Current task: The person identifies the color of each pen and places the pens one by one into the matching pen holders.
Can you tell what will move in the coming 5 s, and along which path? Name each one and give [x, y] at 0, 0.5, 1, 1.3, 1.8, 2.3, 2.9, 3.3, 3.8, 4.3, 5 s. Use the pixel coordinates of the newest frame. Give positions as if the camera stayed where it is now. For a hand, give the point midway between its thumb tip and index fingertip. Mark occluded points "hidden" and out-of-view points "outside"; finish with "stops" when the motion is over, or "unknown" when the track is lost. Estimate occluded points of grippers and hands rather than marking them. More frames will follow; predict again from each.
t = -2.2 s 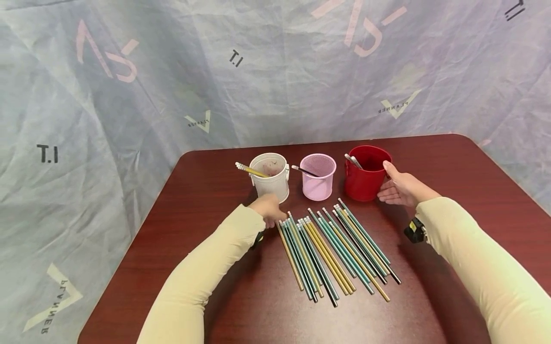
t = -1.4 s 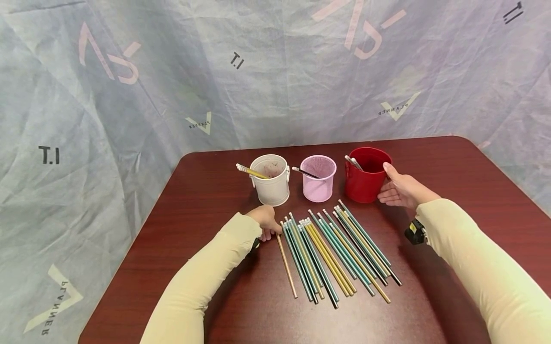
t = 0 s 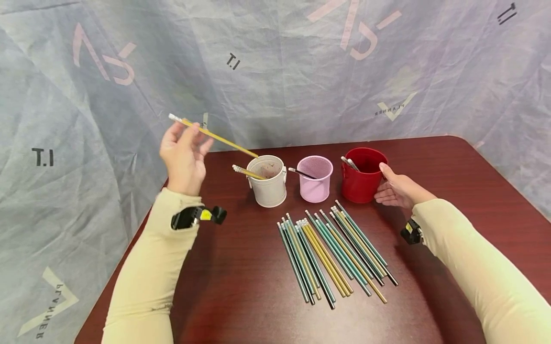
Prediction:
yellow pencil: [214, 136] [212, 129] [243, 161] [245, 166] stops
teal pencil: [293, 263] [293, 263] [293, 263] [293, 263] [293, 263] [293, 263] [293, 263] [294, 263] [287, 265] [289, 230] [292, 154]
left hand: [194, 121] [194, 115] [232, 146] [237, 153] [239, 159] [225, 165] [269, 212] [281, 240] [284, 241] [294, 205] [280, 148]

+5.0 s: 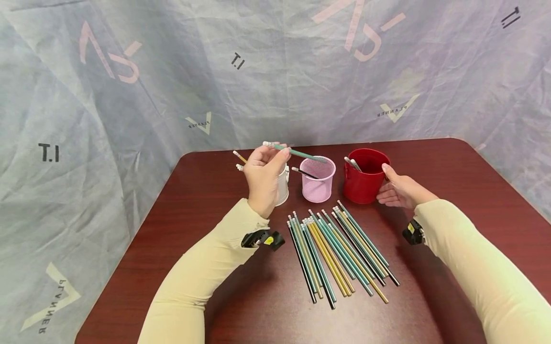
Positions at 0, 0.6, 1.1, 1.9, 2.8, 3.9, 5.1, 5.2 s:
teal pencil: [296, 153] [322, 141] [343, 152] [357, 167] stops
teal pencil: [304, 257] [304, 257] [304, 257] [304, 257] [304, 257] [297, 260] [268, 157] [266, 154]
black pencil: [302, 264] [302, 264] [302, 264] [302, 264] [302, 264] [286, 270] [279, 269] [279, 269]
left hand: [285, 147] [314, 135] [337, 137] [355, 156] [305, 219] [293, 233] [260, 144] [255, 139]

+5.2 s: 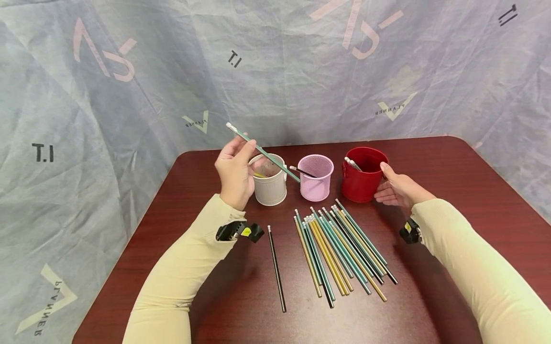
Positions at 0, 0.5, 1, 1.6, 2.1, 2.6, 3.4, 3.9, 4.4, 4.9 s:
teal pencil: [263, 153] [264, 137] [308, 141] [334, 150] [345, 157] [354, 163] [359, 167] [359, 167] [359, 167] hidden
black pencil: [276, 269] [276, 269] [276, 269] [276, 269] [276, 269] [276, 269] [276, 269] [276, 269] [278, 269] [265, 254]
left hand: [252, 138] [252, 131] [298, 133] [327, 142] [339, 145] [350, 154] [325, 194] [272, 230] [270, 235] [280, 224]

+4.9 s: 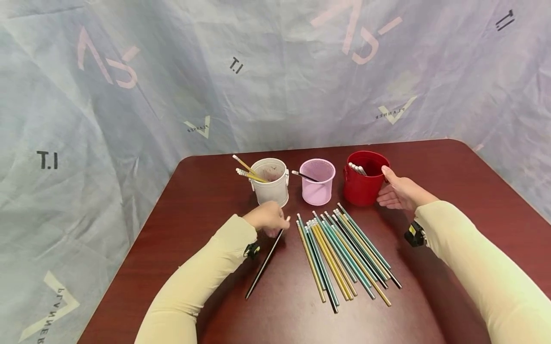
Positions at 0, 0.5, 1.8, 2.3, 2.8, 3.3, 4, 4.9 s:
black pencil: [268, 258] [286, 183] [297, 155] [304, 168] [309, 169] [307, 177] stops
yellow pencil: [310, 261] [310, 261] [310, 261] [310, 261] [310, 261] [310, 261] [310, 261] [293, 263]
left hand: [282, 228] [285, 174] [287, 148] [298, 157] [302, 159] [300, 167] [299, 207] [294, 235]

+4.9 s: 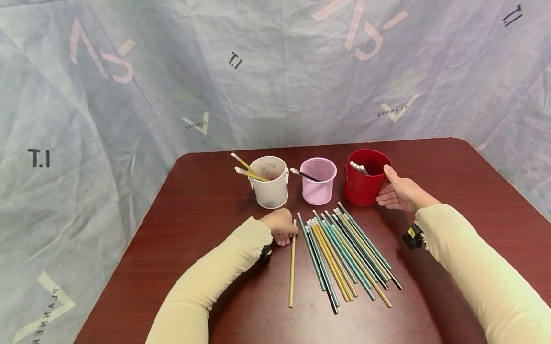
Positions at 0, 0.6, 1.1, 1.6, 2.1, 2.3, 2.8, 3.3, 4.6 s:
yellow pencil: [293, 264] [277, 178] [223, 138] [244, 155] [248, 167] stops
left hand: [294, 235] [262, 161] [204, 121] [226, 138] [237, 157] [240, 161] [243, 164] [230, 162] unknown

